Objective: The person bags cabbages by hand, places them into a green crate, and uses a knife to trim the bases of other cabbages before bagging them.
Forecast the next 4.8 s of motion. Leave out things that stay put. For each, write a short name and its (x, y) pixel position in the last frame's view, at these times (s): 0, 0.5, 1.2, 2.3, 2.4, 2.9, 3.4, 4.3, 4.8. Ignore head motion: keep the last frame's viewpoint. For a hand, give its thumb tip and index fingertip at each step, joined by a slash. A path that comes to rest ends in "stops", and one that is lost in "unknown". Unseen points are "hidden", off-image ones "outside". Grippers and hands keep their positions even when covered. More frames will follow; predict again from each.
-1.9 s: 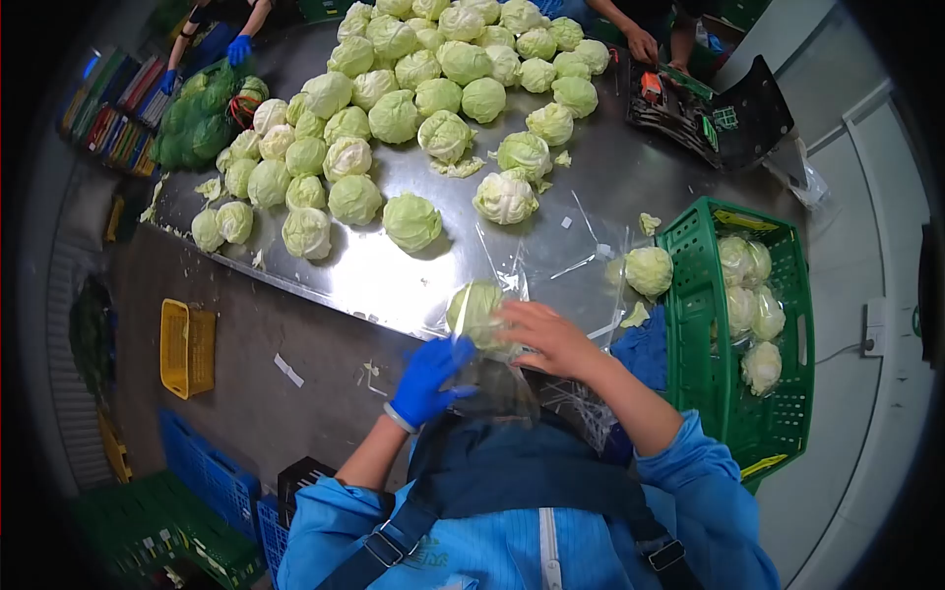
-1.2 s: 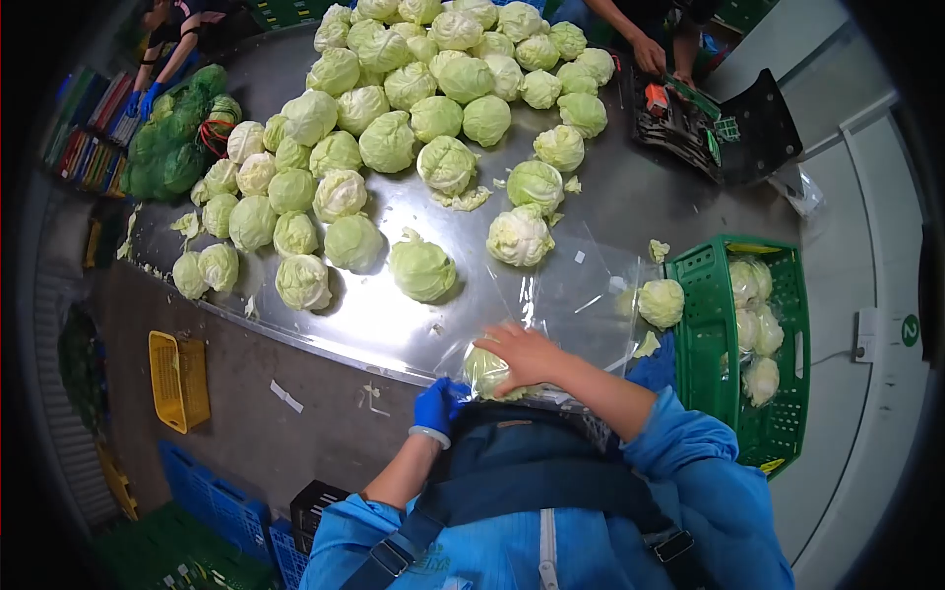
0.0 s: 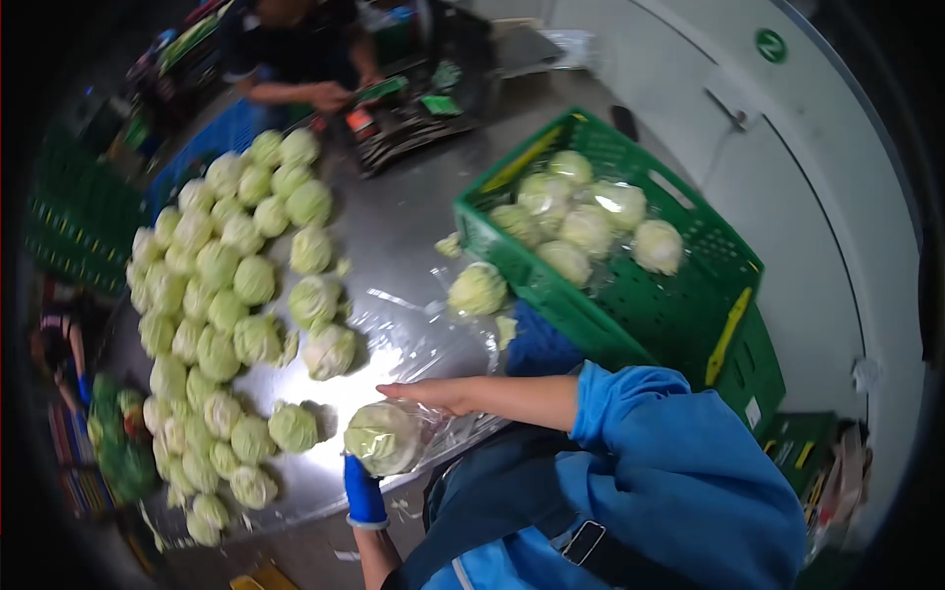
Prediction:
pale green cabbage: (384, 437) (645, 267) (477, 369) (640, 286) (627, 281) stops
small green cabbage: (310, 249) (310, 249) (310, 249) (310, 249) (310, 249) (310, 249) (310, 249) (359, 297) (424, 408)
clear plastic bag: (399, 437) (647, 270) (497, 361) (637, 288) (624, 283) stops
clear plastic bag: hidden hidden hidden hidden hidden (418, 375) (385, 387) (375, 406) (359, 436)
left hand: (345, 451)/(361, 434) (512, 383)/(505, 346) (429, 358)/(465, 333) (433, 416)/(431, 411) (448, 406)/(444, 401) (429, 408)/(427, 404) (360, 468)/(360, 445) (374, 444)/(366, 422) (402, 465)/(370, 428)
right hand: (384, 393)/(385, 408) (690, 269)/(652, 254) (578, 367)/(581, 287) (665, 273)/(647, 272) (648, 268)/(642, 271) (446, 421)/(439, 401) (326, 373)/(322, 356) (346, 265)/(325, 289) (392, 424)/(392, 397)

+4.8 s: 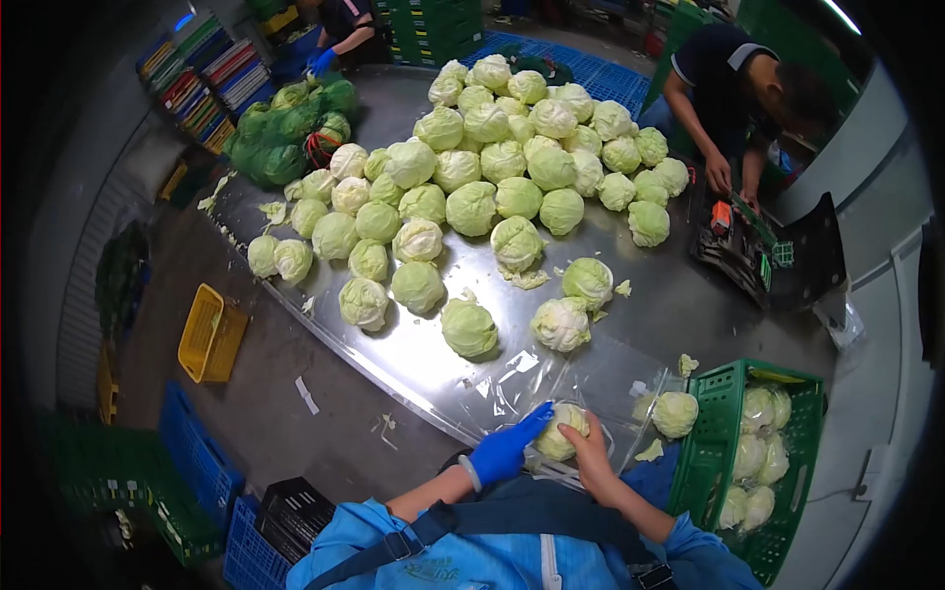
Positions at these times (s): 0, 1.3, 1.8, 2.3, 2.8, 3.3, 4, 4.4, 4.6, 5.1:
small green cabbage: (561, 431) (504, 404) (504, 404) (504, 404) (516, 380) (523, 393) (523, 393) (523, 393) (523, 393) (528, 425)
small green cabbage: (369, 260) (365, 263) (464, 395) (526, 437) (524, 414) (508, 443) (508, 443) (508, 443) (508, 443) (505, 464)
clear plastic bag: (532, 406) (441, 377) (478, 398) (518, 418) (542, 426) (537, 440) (522, 446) (518, 452) stops
left hand: (526, 454)/(552, 414) (445, 406)/(451, 357) (464, 401)/(468, 358) (489, 446)/(530, 408) (475, 405)/(529, 381) (469, 448)/(471, 428) (464, 477)/(464, 452) (457, 490)/(458, 457) (450, 477)/(453, 449) (461, 449)/(470, 454)
right hand: (562, 427)/(572, 408) (364, 272)/(344, 269) (483, 361)/(457, 365) (546, 437)/(551, 436) (562, 415)/(570, 422) (549, 494)/(551, 498) (468, 508)/(475, 501) (596, 562)/(595, 552) (579, 509)/(571, 488) (568, 457)/(560, 473)

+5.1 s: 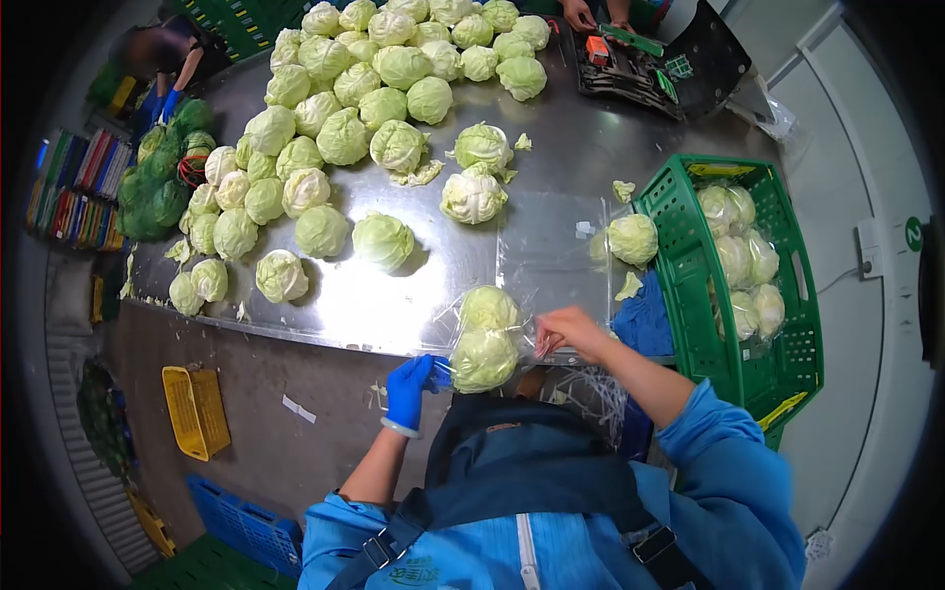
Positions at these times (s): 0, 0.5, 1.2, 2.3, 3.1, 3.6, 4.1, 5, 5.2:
small green cabbage: (489, 311) (488, 312) (489, 290) (807, 328) (791, 338) stops
small green cabbage: (483, 360) (472, 362) (469, 328) (793, 361) (772, 367) stops
large pale cabbage: (270, 130) (270, 130) (270, 130) (270, 130) (270, 130) (270, 130) (270, 130) (266, 149) (267, 148)
clear plastic bag: (487, 339) (482, 333) (474, 308) (805, 342) (781, 353) stops
clear plastic bag: hidden hidden hidden hidden (573, 268) (530, 272) (493, 259) hidden hidden
left hand: (428, 362)/(440, 364) (435, 358)/(441, 361) (436, 325)/(449, 301) (593, 294)/(598, 280) (536, 281)/(529, 276) (488, 314)/(496, 301) (460, 283)/(468, 263) (439, 283)/(444, 279) (444, 290)/(449, 287)
right hand: (540, 319)/(541, 340) (497, 392)/(485, 367) (477, 355)/(464, 290) (803, 356)/(819, 312) (601, 334)/(616, 330) (528, 283)/(520, 277) (328, 123)/(330, 87) (244, 147)/(270, 119) (245, 145)/(266, 122)

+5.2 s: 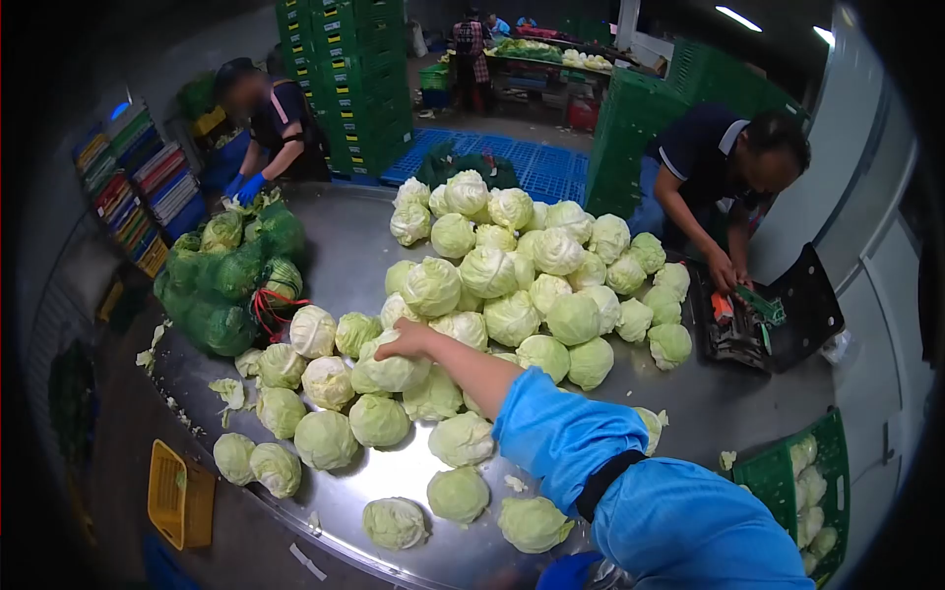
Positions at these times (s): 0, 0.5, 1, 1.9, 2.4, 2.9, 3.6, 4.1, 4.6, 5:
large pale cabbage: (396, 361) (596, 510) (670, 576) (649, 587) (652, 587) outside outside outside outside outside
clear plastic bag: hidden (637, 568) (675, 556) outside outside outside outside outside outside (632, 589)
left hand: (592, 571)/(592, 565) (616, 575)/(624, 555) outside/(676, 555) outside/(652, 577) outside outside outside outside outside outside
right hand: (376, 358)/(397, 322) (638, 492)/(591, 493) (681, 585)/(694, 554) (692, 570)/(692, 566) outside/(687, 582) outside outside outside outside (682, 573)/(687, 560)

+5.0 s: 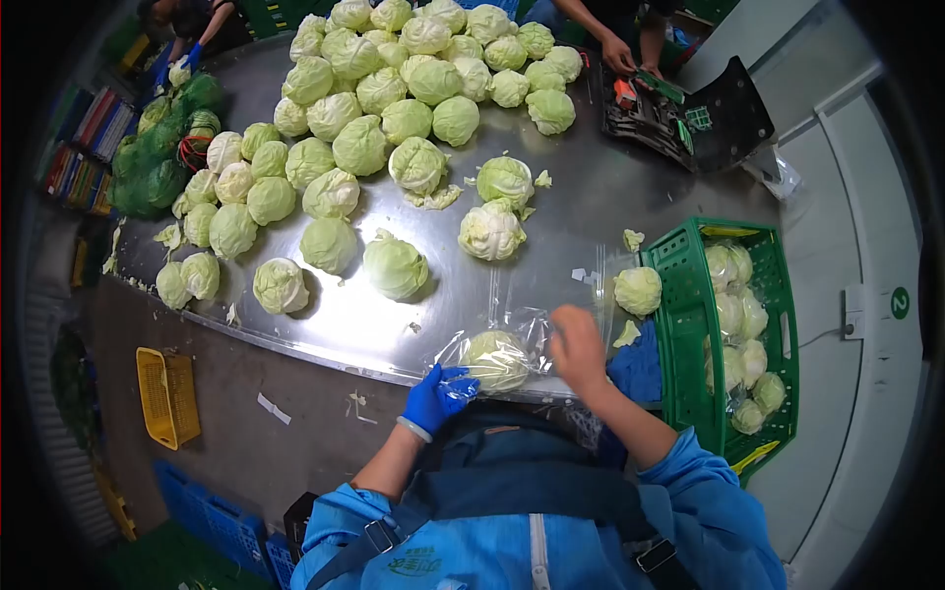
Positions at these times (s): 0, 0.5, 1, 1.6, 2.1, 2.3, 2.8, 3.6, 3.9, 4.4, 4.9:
large pale cabbage: (495, 360) (486, 360) (544, 332) (727, 393) (716, 381) stops
small pale cabbage: (638, 289) (638, 289) (638, 289) (638, 289) (638, 289) (638, 289) (634, 275) (545, 357) (516, 343) (477, 304) (477, 304)
clear plastic bag: (499, 354) (490, 361) (552, 342) (727, 394) (716, 381) stops
clear plastic bag: hidden hidden hidden hidden (560, 340) (565, 328) (553, 337) (573, 338) (546, 336) (489, 298) (470, 244)
left hand: (437, 365)/(465, 369) (458, 368)/(462, 332) (506, 317)/(506, 309) (588, 352)/(593, 345) (535, 350)/(537, 347) (546, 343)/(547, 339) (525, 350)/(524, 343) (544, 392)/(583, 349) (521, 373)/(557, 321) (448, 333)/(447, 263) (433, 285)/(431, 230)
right hand: (550, 335)/(556, 320) (495, 386)/(473, 336) (597, 341)/(578, 322) (750, 394)/(729, 383) (741, 364)/(752, 354) (656, 329)/(665, 296) (652, 280)/(647, 252) (576, 354)/(579, 332) (570, 348)/(587, 313) (522, 167)/(527, 147) (507, 108)/(498, 73)

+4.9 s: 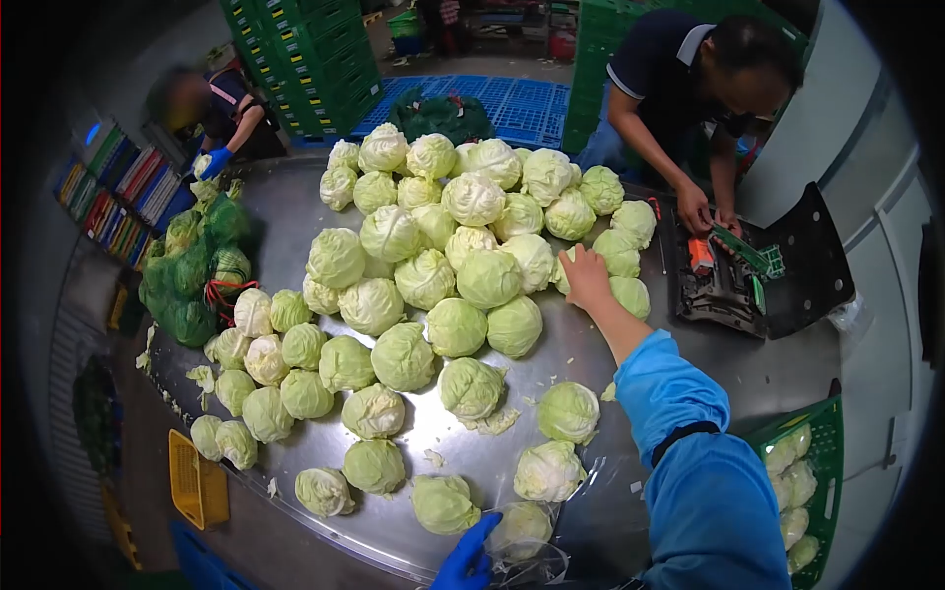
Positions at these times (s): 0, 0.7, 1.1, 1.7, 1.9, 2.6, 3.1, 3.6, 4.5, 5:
small pale cabbage: (523, 528) (523, 528) (523, 528) (523, 528) (523, 528) (523, 528) (555, 554) (571, 555) stops
small pale cabbage: (570, 271) outside outside outside outside outside outside outside stops
clear plastic bag: (527, 534) (542, 565) (539, 574) outside outside outside outside outside (565, 589) outside
left hand: (487, 571)/(487, 519) outside/(511, 556) outside/(538, 582) outside outside outside outside outside outside outside
right hand: (573, 298)/(563, 253) outside/(520, 574) outside/(578, 577) outside/(596, 581) outside outside outside outside outside outside

